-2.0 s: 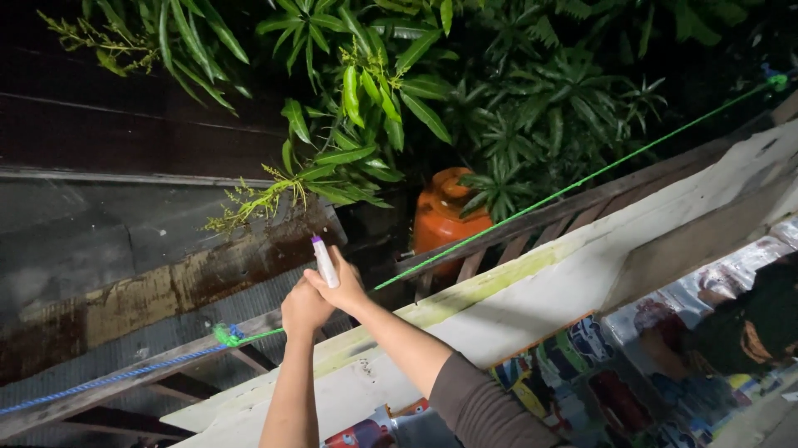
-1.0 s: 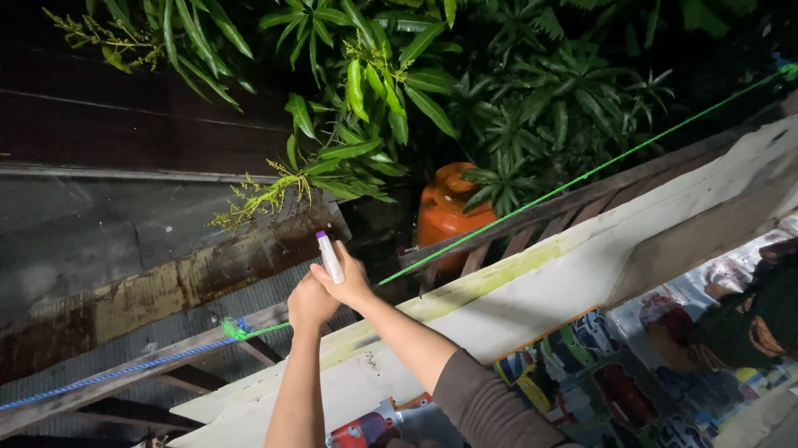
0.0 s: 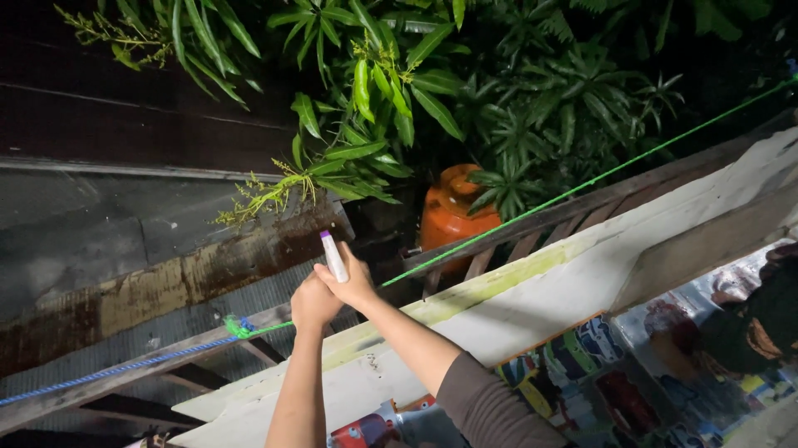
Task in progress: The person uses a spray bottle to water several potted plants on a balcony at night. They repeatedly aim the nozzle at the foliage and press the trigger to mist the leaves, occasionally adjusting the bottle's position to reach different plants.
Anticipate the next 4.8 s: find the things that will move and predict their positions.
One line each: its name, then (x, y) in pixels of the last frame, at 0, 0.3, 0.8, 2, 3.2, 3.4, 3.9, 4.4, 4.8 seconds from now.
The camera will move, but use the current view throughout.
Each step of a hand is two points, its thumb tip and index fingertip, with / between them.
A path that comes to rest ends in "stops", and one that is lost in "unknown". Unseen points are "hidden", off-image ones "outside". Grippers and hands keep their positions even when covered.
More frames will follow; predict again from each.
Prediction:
left hand: (347, 284)/(331, 275) (346, 284)/(332, 277) (344, 281)/(331, 281) (334, 272)/(332, 282) (339, 274)/(337, 267) (338, 273)/(334, 272) (340, 266)/(331, 269) (341, 274)/(331, 271) (335, 269)/(336, 268)
right hand: (315, 266)/(326, 250) (316, 265)/(328, 249) (316, 265)/(328, 249) (316, 266)/(328, 245) (314, 266)/(340, 235) (318, 274)/(350, 218) (313, 298)/(301, 273) (321, 287)/(331, 243) (315, 263)/(333, 234)

